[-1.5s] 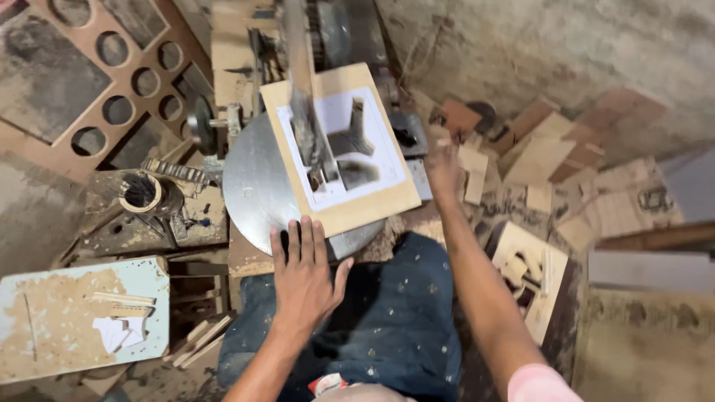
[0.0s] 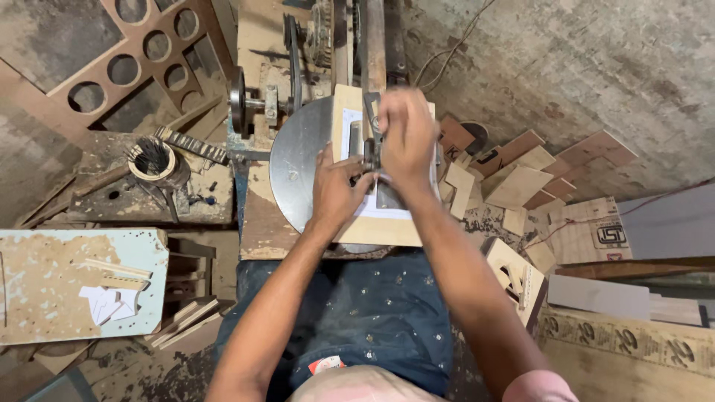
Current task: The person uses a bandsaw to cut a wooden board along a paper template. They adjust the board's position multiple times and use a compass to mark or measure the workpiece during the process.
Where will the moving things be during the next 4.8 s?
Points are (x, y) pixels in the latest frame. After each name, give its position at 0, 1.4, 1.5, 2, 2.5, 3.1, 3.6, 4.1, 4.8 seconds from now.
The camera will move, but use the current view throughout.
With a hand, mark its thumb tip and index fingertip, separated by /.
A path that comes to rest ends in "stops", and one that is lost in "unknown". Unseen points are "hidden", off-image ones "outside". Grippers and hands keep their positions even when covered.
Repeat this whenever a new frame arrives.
wooden board with paper template: (382, 168) (386, 168) (386, 167) (386, 167) (402, 189) (393, 196) (390, 194) stops
left hand: (372, 176)/(367, 168) (361, 175)/(361, 173) (362, 173)/(360, 170) (344, 183)/(322, 159) (356, 216)/(343, 178) (371, 178)/(361, 147) (365, 170)/(349, 136) (367, 172)/(367, 151) (365, 174)/(366, 158)
right hand: (400, 102)/(387, 118) (391, 142)/(399, 119) (414, 152)/(402, 118) (417, 197)/(427, 201) (442, 227)/(436, 228) (393, 83)/(386, 78) (393, 124)/(405, 106) (366, 87)/(389, 82) (387, 195)/(388, 183)

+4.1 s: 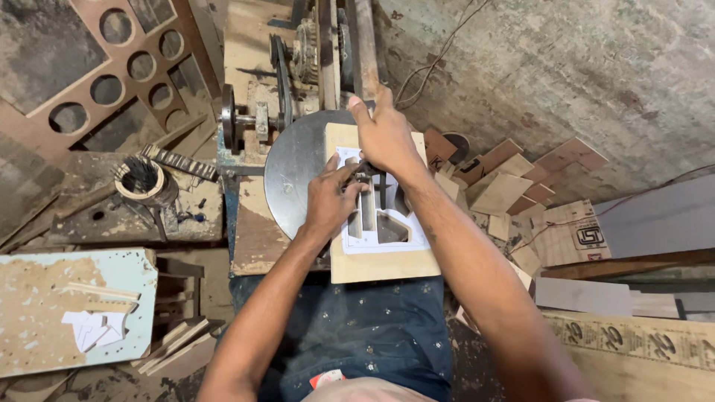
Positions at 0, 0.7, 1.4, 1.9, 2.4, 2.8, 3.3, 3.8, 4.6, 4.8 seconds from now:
wooden board with paper template: (380, 203) (381, 203) (387, 206) (322, 221) (322, 214) (330, 214) (333, 216) (334, 214) (329, 211) (328, 209)
metal pliers with yellow grip: hidden hidden hidden (406, 153) (406, 153) (406, 153) (406, 153) (406, 153) (404, 145) (463, 137)
left hand: (360, 184)/(359, 164) (358, 186)/(358, 171) (323, 286)/(327, 269) (366, 270)/(327, 230) (382, 277)/(351, 227) (378, 279)/(349, 230) (375, 282)/(347, 233) (376, 282)/(350, 232) (382, 276)/(355, 225) (381, 278)/(355, 227)
right hand: (357, 103)/(378, 97) (382, 205)/(383, 193) (390, 115)/(402, 88) (393, 280)/(385, 281) (382, 281)/(376, 291) (383, 279)/(376, 287) (405, 250)/(398, 256) (409, 170)/(416, 158) (410, 151)/(416, 150) (470, 127)/(476, 134)

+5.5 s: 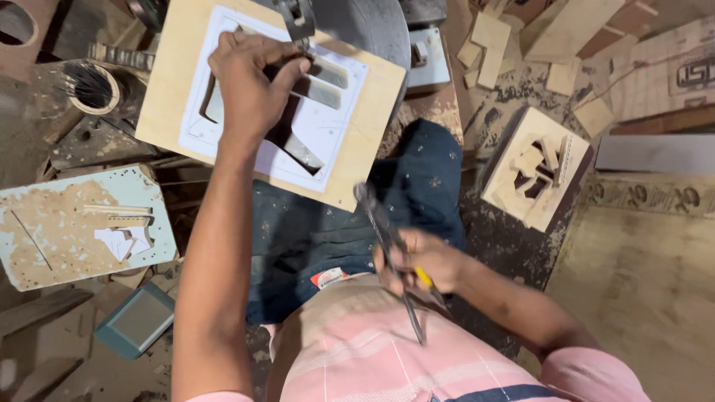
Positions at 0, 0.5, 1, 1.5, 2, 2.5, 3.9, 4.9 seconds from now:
metal pliers with yellow grip: (388, 240) (328, 122) (318, 109) (303, 109) (307, 108) (318, 105) (315, 108) (321, 114)
left hand: (305, 61)/(295, 44) (296, 62)/(291, 62) (291, 67)/(282, 65) (290, 58)/(270, 72) (244, 57)/(242, 35) (224, 96)/(208, 58) stops
right hand: (386, 257)/(369, 262) (324, 137)/(294, 129) (304, 115)/(291, 127) (275, 120)/(267, 128) (283, 119)/(266, 127) (309, 110)/(286, 124) (294, 104)/(287, 126) (312, 135)/(291, 143)

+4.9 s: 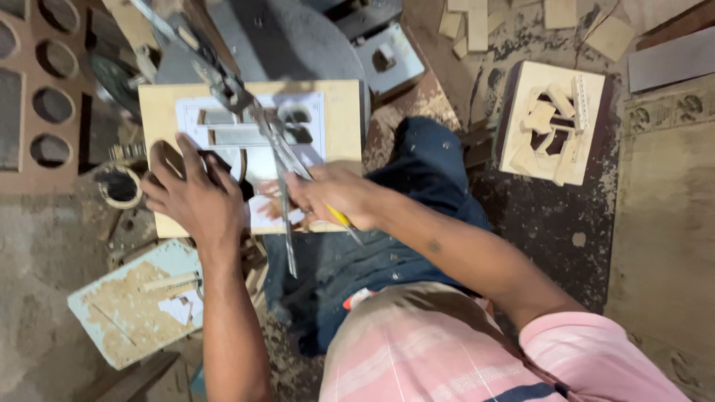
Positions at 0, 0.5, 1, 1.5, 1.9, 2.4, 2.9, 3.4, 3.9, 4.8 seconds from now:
wooden board with paper template: (252, 156) (254, 161) (257, 169) (259, 167) (260, 163) (242, 145) (207, 99) (216, 88) (213, 82) (225, 61)
metal pliers with yellow grip: (286, 162) outside outside outside outside stops
left hand: (212, 162)/(184, 137) (214, 164)/(184, 136) (212, 176)/(183, 139) (215, 173)/(183, 136) (218, 172)/(184, 135) (354, 190)/(311, 149) (305, 163)/(222, 118) (315, 177)/(235, 111) (313, 173)/(236, 104) (298, 167)/(250, 87)
right hand: (293, 177)/(278, 189) outside outside outside (354, 7)/outside (384, 86)/(376, 35) (382, 81)/(375, 32) (384, 83)/(376, 41) (304, 88)/(293, 48) (300, 91)/(287, 66)

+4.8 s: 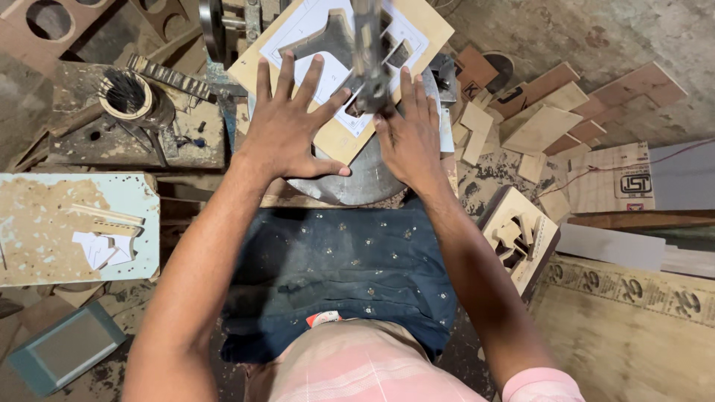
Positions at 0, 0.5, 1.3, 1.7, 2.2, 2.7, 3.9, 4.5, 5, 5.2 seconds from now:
wooden board with paper template: (342, 61) (342, 65) (343, 49) (340, 48) (338, 46) (328, 47) (303, 53) (306, 46) stops
left hand: (350, 176)/(347, 92) (346, 175)/(345, 91) (347, 176)/(344, 88) (347, 173)/(343, 88) (348, 168)/(342, 86) (356, 167)/(337, 88) (367, 155)/(333, 91) stops
right hand: (379, 119)/(375, 95) (376, 119)/(376, 101) (374, 119)/(376, 97) (373, 115)/(377, 98) (374, 114)/(378, 87) (362, 133)/(380, 95) (371, 116)/(374, 90) (373, 115)/(372, 81) (373, 113)/(370, 87) (370, 134)/(371, 116)

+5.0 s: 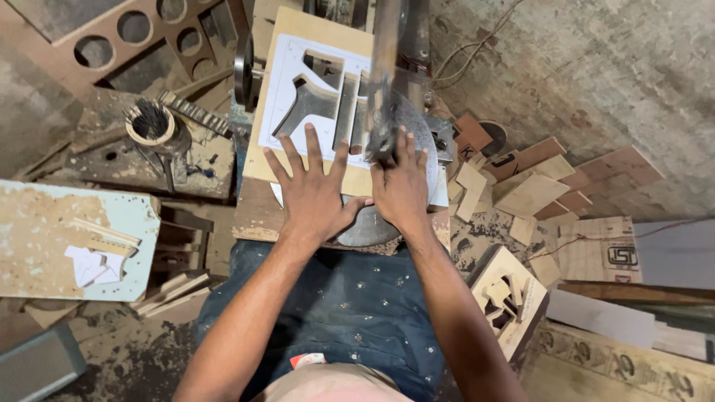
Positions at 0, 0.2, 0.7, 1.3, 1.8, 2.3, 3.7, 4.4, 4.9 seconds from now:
wooden board with paper template: (322, 103) (325, 105) (326, 104) (308, 112) (285, 139) (294, 201) (297, 193) (284, 171) (304, 114)
left hand: (367, 199)/(344, 140) (369, 198)/(342, 140) (335, 188)/(300, 130) (294, 206)/(278, 160) (310, 264)/(287, 200) (347, 270)/(359, 245) (353, 264)/(362, 238) (353, 271)/(332, 219) (319, 204)/(288, 160)
right hand: (378, 165)/(377, 142) (373, 183)/(375, 167) (361, 197)/(376, 167) (363, 194)/(377, 166) (365, 189)/(377, 158) (376, 181)/(373, 169) (378, 172)/(375, 159) (376, 180)/(378, 155) (364, 194)/(375, 163)

